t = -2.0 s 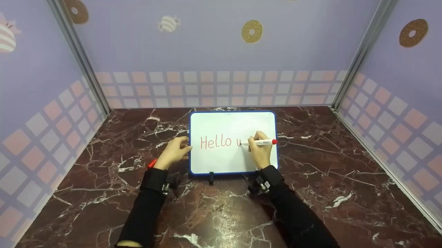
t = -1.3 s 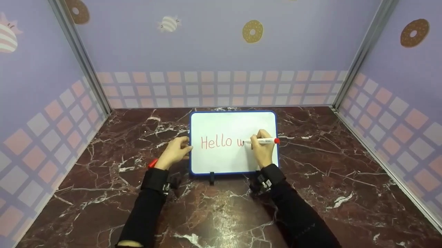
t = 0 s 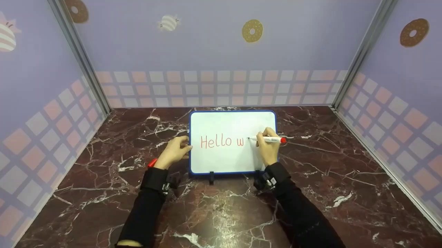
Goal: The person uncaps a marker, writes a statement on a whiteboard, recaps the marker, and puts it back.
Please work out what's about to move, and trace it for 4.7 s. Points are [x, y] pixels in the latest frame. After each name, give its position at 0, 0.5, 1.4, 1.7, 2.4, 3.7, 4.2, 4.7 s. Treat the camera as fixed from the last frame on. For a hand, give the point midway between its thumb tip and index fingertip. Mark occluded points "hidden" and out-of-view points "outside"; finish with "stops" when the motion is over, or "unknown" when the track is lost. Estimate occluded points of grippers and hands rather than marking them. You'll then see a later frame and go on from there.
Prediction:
white marker with red end: [269, 139] [268, 142] [272, 139] [274, 139] [274, 140] [277, 139] stops
right hand: [259, 134] [258, 138] [262, 134] [264, 135] [265, 136] [269, 134] stops

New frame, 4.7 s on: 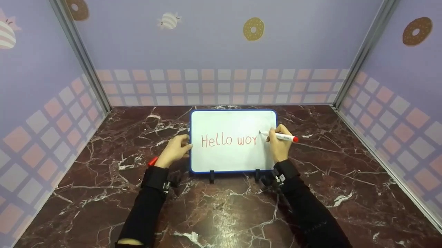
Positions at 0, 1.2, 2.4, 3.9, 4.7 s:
white marker with red end: [280, 136] [287, 140] [287, 140] [288, 136] [290, 140]
right hand: [271, 130] [278, 135] [277, 136] [279, 130] [281, 136]

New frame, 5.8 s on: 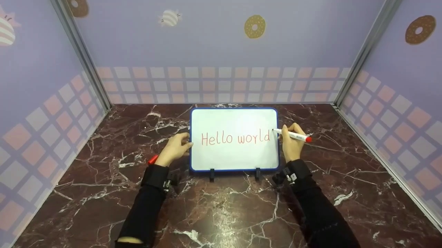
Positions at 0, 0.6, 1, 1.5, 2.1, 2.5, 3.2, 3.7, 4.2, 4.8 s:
white marker with red end: [292, 135] [293, 137] [296, 139] [295, 139] [304, 138] [307, 136] [307, 135] [306, 136] [306, 135] [299, 134]
red marker cap: [153, 159] [153, 159] [153, 159] [153, 159] [153, 159] [153, 159] [153, 159] [155, 158] [156, 156] [185, 133]
left hand: [190, 137] [190, 138] [190, 138] [189, 137] [189, 138] [189, 137] [154, 146] [152, 150] [152, 149] [181, 135]
right hand: [283, 128] [285, 133] [287, 134] [286, 135] [294, 131] [296, 129] [296, 128] [295, 128] [295, 128] [288, 128]

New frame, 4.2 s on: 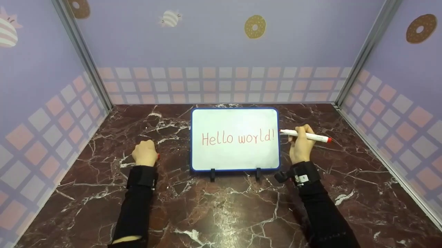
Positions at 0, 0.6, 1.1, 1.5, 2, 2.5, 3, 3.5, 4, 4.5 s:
white marker with red end: [306, 135] [300, 134] [275, 140] [267, 143] [266, 145] [265, 146] [255, 133] [253, 135] [256, 138] [257, 138]
red marker cap: [157, 156] [186, 134] [224, 144] [234, 148] [241, 149] [241, 147] [231, 137] stops
left hand: [153, 149] [182, 135] [219, 142] [228, 145] [238, 146] [239, 144] [229, 135] stops
right hand: [295, 128] [288, 128] [265, 134] [256, 139] [252, 141] [250, 140] [261, 120] [241, 135] [240, 136] [244, 135]

